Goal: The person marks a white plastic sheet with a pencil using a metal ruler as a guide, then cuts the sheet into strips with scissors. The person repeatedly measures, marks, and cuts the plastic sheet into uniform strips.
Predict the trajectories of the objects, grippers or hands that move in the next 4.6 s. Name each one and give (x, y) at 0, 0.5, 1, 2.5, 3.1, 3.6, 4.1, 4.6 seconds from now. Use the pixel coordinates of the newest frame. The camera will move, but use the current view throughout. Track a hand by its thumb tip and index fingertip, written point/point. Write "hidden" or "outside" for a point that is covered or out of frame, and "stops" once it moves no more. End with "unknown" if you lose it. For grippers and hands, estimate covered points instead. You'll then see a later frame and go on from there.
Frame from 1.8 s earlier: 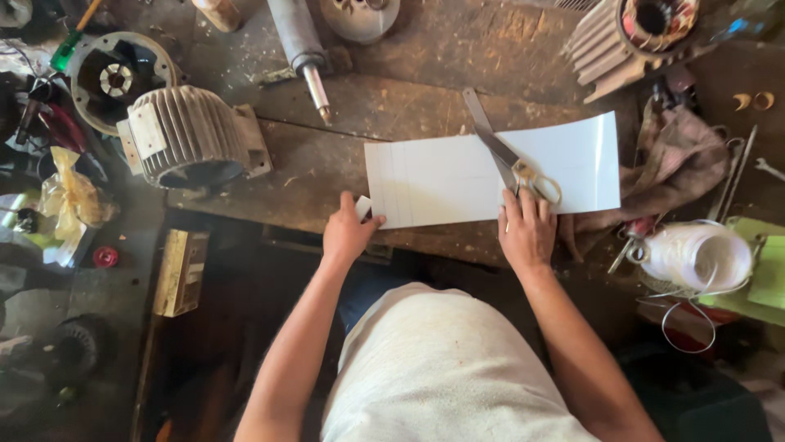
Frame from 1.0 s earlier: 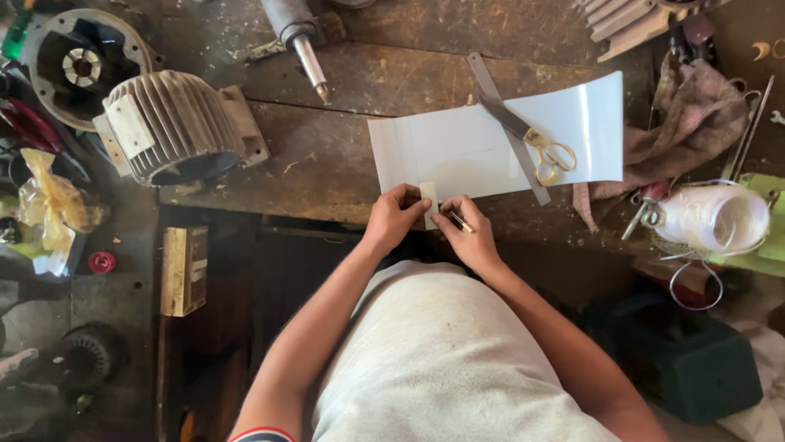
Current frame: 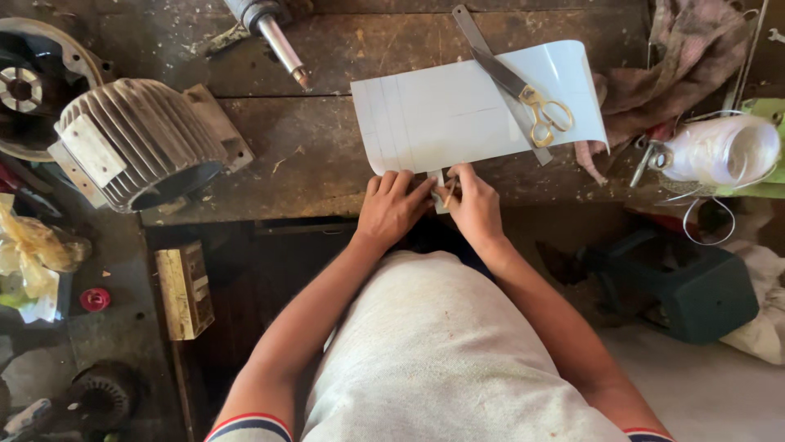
white plastic sheet: (473, 112) (487, 102) stops
pencil: (450, 192) (456, 186) (469, 187) (455, 178) (443, 170) (457, 150) (454, 147) (448, 129)
small white template strip: (438, 192) (421, 171) (421, 175) (423, 172) (422, 173) (406, 105) (401, 90) (404, 87)
left hand: (427, 204)/(431, 178) (417, 185)/(412, 158) (416, 187)/(413, 162) (419, 180)/(418, 156) (417, 180)/(418, 155) (402, 111)/(402, 83) (397, 99)/(397, 70) (397, 97)/(397, 67)
right hand: (439, 188)/(453, 175) (441, 183)/(443, 172) (453, 172)/(449, 161) (445, 174)/(447, 163) (436, 169)/(435, 159) (447, 145)/(445, 135) (446, 144)/(442, 134) (438, 126)/(438, 114)

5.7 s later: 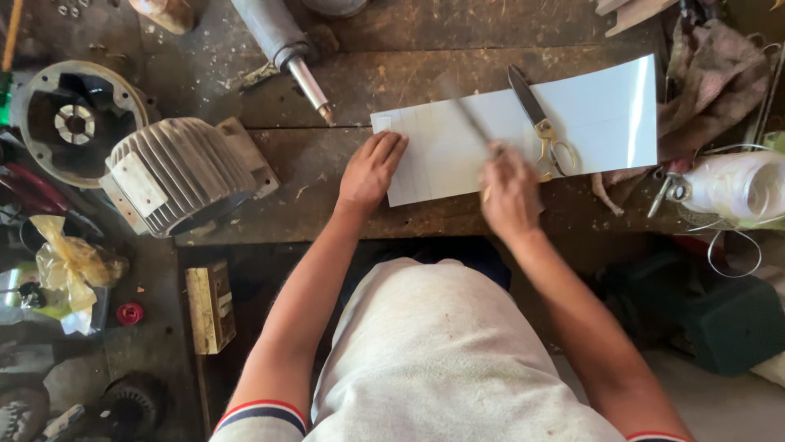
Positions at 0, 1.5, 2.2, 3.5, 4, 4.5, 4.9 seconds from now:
metal ruler: (485, 138) (425, 165) (426, 165) (428, 167) (429, 166) (432, 178) (430, 159)
pencil: (487, 190) (466, 182) (466, 180) (471, 203) (468, 194) (467, 192) (449, 195)
left hand: (389, 162)/(401, 135) (428, 200)/(413, 123) (427, 205)/(412, 122) (428, 206)/(414, 123) (429, 208)/(415, 123) (429, 210)/(418, 132) (424, 193)/(413, 126)
right hand: (481, 169)/(486, 168) (438, 226)/(461, 196) (440, 224)/(461, 197) (444, 226)/(465, 196) (439, 226)/(460, 178) (458, 190)/(452, 179) (450, 202)/(451, 189)

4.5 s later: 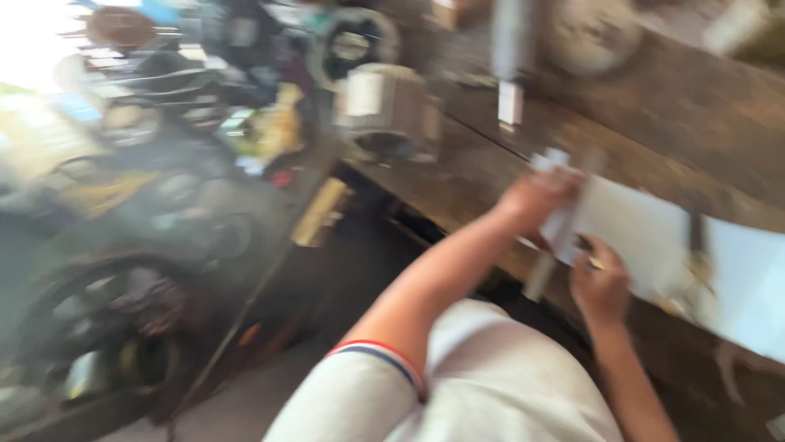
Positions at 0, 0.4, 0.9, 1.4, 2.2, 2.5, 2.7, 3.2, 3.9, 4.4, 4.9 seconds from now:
metal ruler: (564, 225) (574, 209) (567, 217) (564, 216) (645, 213) (642, 210) (643, 208) (648, 200) stops
pencil: (590, 255) (570, 249) (590, 217) (563, 285) (615, 271) (614, 271) (614, 271) (622, 257) (615, 194) (602, 289) (603, 289)
small white template strip: (556, 158) (556, 158) (556, 158) (556, 158) (574, 192) (585, 184) (585, 184) (592, 184) (591, 187) (559, 246) (560, 250)
left hand: (541, 253)/(578, 183) (546, 238)/(577, 177) (546, 251)/(582, 178) (540, 246)/(577, 178) (569, 199)/(580, 180) (582, 197)/(595, 173) (582, 196)/(594, 171) (582, 195)/(593, 170) (582, 198)/(594, 171) (546, 259)/(560, 230) (547, 262)/(563, 235)
right hand: (582, 247)/(583, 236) (567, 256)/(575, 245) (587, 207)/(594, 192) (550, 274)/(555, 256) (607, 263)/(622, 246) (607, 263)/(620, 247) (608, 262)/(621, 247) (616, 244)/(622, 231) (605, 189)/(612, 182) (591, 278)/(595, 266) (592, 279)/(597, 267)

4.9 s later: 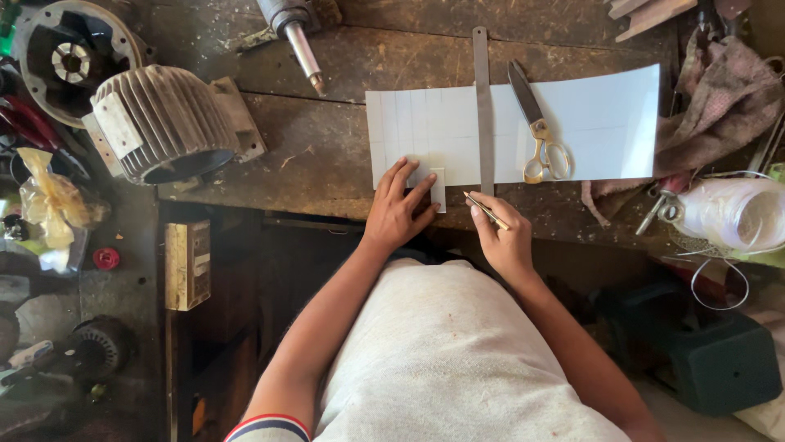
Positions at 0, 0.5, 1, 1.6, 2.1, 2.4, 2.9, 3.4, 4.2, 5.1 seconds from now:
metal ruler: (485, 113) (485, 113) (486, 118) (432, 133) stops
pencil: (487, 211) (459, 207) (489, 203) (448, 203) (462, 206) (471, 198) (471, 199) (451, 164) (461, 169) (460, 208)
small white template strip: (438, 190) (439, 190) (432, 181) (397, 99) stops
left hand: (434, 206)/(433, 176) (434, 206)/(434, 177) (428, 193)/(421, 161) (426, 158)/(425, 109) (435, 177)/(430, 107) (434, 177)/(429, 108) (435, 189)/(427, 106) (431, 189)/(428, 108) (433, 190)/(430, 108) (429, 185)/(428, 109)
right hand: (475, 206)/(473, 193) (448, 197)/(449, 186) (479, 188)/(477, 174) (436, 210)/(439, 186) (441, 213)/(454, 185) (444, 211)/(466, 180) (444, 211)/(465, 180) (446, 168)/(444, 144) (451, 160)/(453, 153) (446, 200)/(444, 183)

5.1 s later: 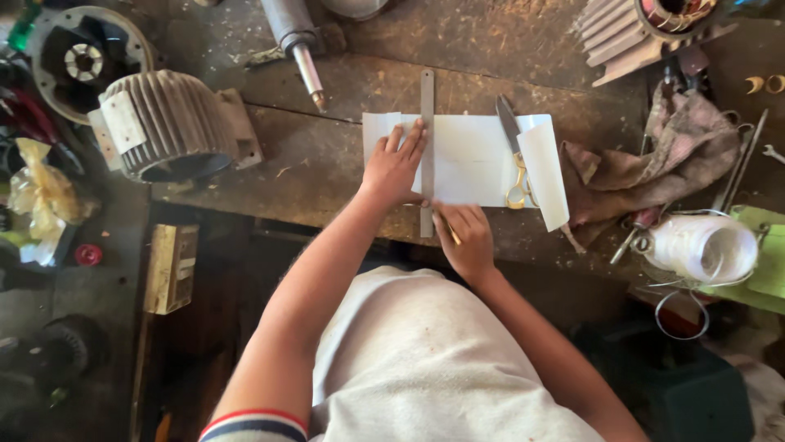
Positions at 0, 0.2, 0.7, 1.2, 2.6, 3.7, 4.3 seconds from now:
metal ruler: (427, 152) (424, 149) (489, 155) (482, 148) stops
pencil: (448, 226) (430, 215) (487, 226) (480, 218) (465, 165) (469, 196) (454, 209)
small white template strip: (394, 120) (394, 120) (413, 175) (430, 141) (418, 115) (421, 173) (421, 187)
left hand: (421, 204)/(422, 133) (417, 199)/(415, 145) (416, 188)/(419, 167) (433, 155)/(434, 123) (416, 132)/(418, 100) (417, 186)/(421, 156) (420, 207)/(418, 175)
right hand: (435, 218)/(433, 202) (434, 210)/(424, 192) (485, 216)/(485, 201) (475, 212)/(475, 197) (455, 150)/(454, 140) (454, 185)/(453, 176) (440, 201)/(443, 190)

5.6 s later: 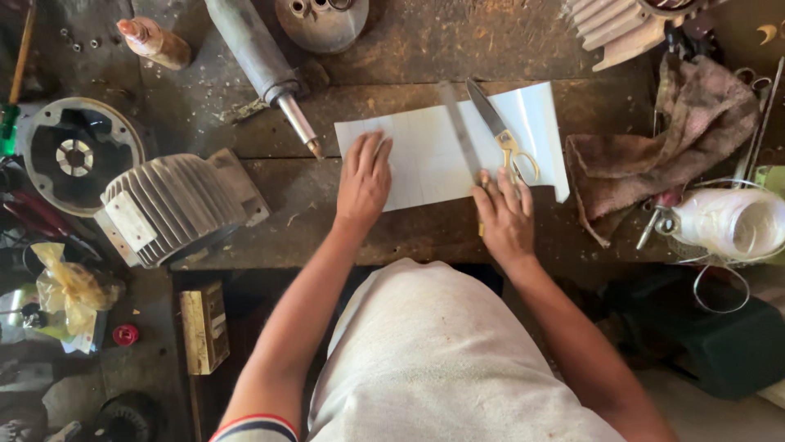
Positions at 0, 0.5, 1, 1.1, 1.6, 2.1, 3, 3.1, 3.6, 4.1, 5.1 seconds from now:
metal ruler: (469, 150) (419, 160) (417, 153) stops
pencil: (482, 211) (451, 215) (456, 214) (455, 213) (455, 214) (455, 213) (455, 213) (455, 212) (455, 213) (446, 174) (443, 167)
left hand: (386, 170)/(386, 140) (420, 178)/(412, 132) (415, 201)/(411, 123) stops
right hand: (480, 199)/(476, 188) (434, 218)/(443, 198) (431, 229)/(448, 201) (431, 229)/(447, 201) (432, 232)/(445, 202) (432, 231)/(446, 204) (430, 233)/(447, 203) (430, 234)/(446, 203) (432, 232)/(445, 201) (437, 174)/(437, 163) (436, 165)/(433, 147)

